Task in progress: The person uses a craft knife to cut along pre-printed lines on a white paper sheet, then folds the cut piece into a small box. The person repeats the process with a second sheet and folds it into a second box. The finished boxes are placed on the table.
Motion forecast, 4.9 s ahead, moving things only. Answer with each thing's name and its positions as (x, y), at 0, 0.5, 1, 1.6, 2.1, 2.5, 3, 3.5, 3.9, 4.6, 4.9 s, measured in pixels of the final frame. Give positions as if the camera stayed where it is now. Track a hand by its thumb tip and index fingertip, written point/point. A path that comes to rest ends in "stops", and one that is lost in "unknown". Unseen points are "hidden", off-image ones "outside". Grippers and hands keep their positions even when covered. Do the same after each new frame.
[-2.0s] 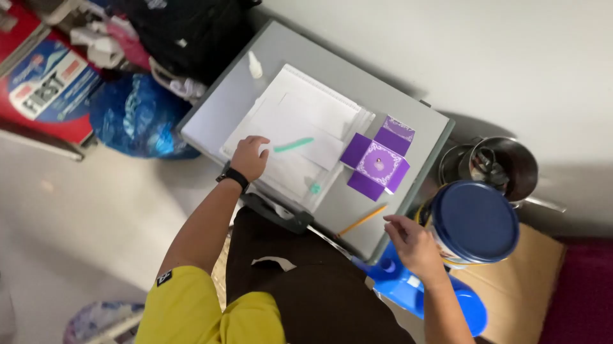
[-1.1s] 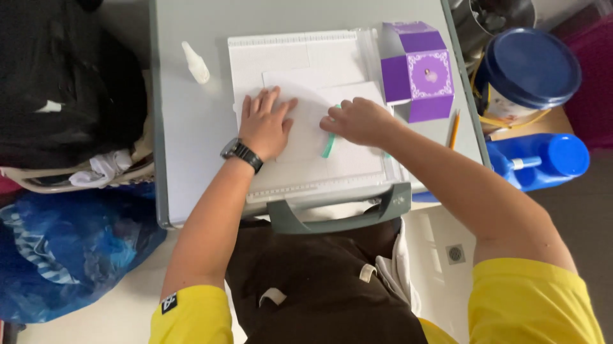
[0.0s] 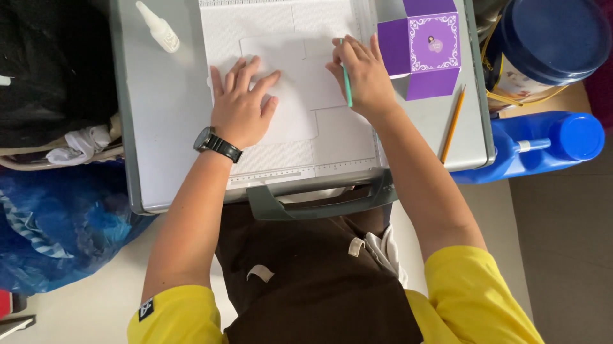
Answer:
teal plastic craft tool: (346, 74) (337, 74) (337, 74) stops
left hand: (274, 97)/(277, 76) (272, 96)/(277, 76) (271, 97)/(277, 75) (273, 98)/(277, 75) (272, 97)/(278, 75) (272, 98)/(277, 75) (270, 99)/(276, 75) (271, 99)/(275, 76) (269, 99)/(274, 77) (288, 116)/(281, 74) (295, 138)/(292, 60)

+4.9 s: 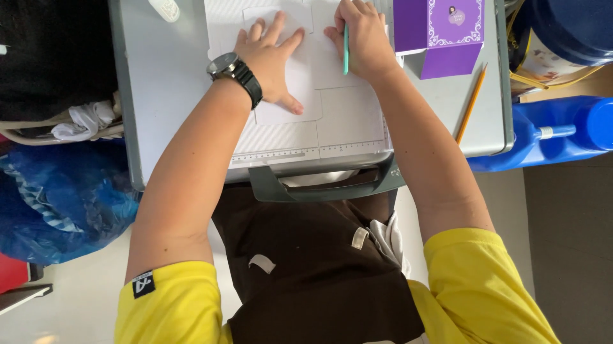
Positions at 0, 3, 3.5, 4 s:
teal plastic craft tool: (346, 44) hidden (314, 43) (337, 63)
left hand: (302, 117)/(301, 32) (303, 118)/(297, 21) (307, 118)/(290, 48) (308, 115)/(279, 69)

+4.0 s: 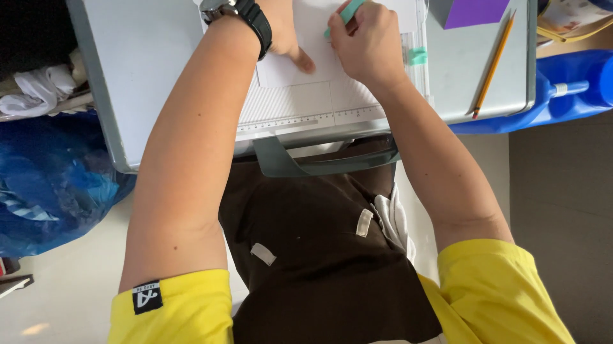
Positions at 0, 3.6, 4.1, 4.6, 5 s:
teal plastic craft tool: (352, 9) hidden (384, 33) (396, 61) (444, 80)
left hand: (316, 76)/(279, 19) (241, 157)/(204, 103) unknown

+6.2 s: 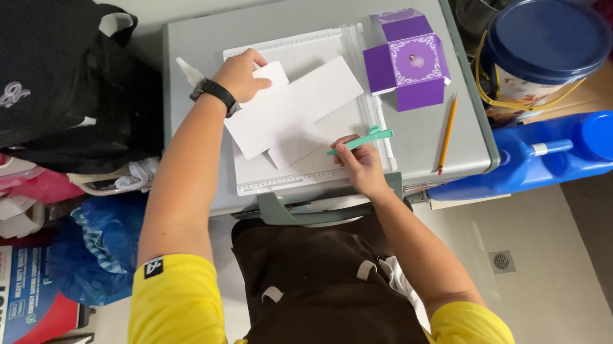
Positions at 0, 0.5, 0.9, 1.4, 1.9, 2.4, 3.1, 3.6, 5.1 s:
teal plastic craft tool: (360, 141) (366, 140) (363, 117) (328, 123) (326, 123) stops
white cross-shaped paper cutout: (285, 109) (264, 80) (282, 114) (280, 116) (281, 110) (281, 99) stops
left hand: (268, 82)/(263, 68) (215, 59)/(221, 58) (246, 113)/(240, 107) (242, 116)/(234, 98) (243, 112)/(232, 94) (242, 101)/(232, 84) (241, 101)/(232, 84) (238, 101)/(239, 82) (240, 101)/(235, 104)
right hand: (340, 145)/(335, 151) (347, 141)/(339, 147) (342, 112)/(336, 112) (317, 123)/(322, 119) (317, 121)/(317, 99) (316, 120)/(314, 102) (317, 120)/(314, 102) (314, 120)/(313, 101) (314, 118)/(319, 120)

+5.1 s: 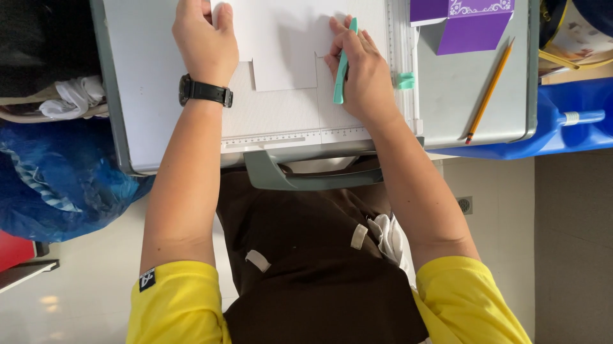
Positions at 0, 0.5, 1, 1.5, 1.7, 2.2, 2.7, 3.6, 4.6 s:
right hand: (331, 54)/(338, 59) (332, 54)/(332, 29) (331, 56)/(334, 54) (331, 55)/(334, 54) (333, 54)/(331, 29) (332, 56)/(338, 58) stops

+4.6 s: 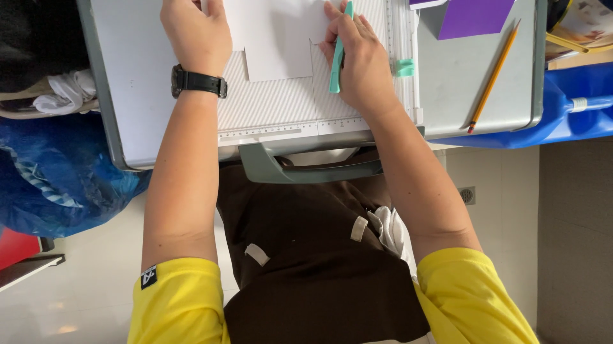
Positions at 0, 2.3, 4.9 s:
teal plastic craft tool: (339, 48) (340, 47) (321, 27)
white cross-shaped paper cutout: (277, 15) (286, 14) (305, 44)
left hand: outside/(202, 8) (291, 23)/(271, 13) (262, 77)/(236, 35)
right hand: (326, 43)/(335, 46) (331, 44)/(336, 46) (340, 14)/(354, 29)

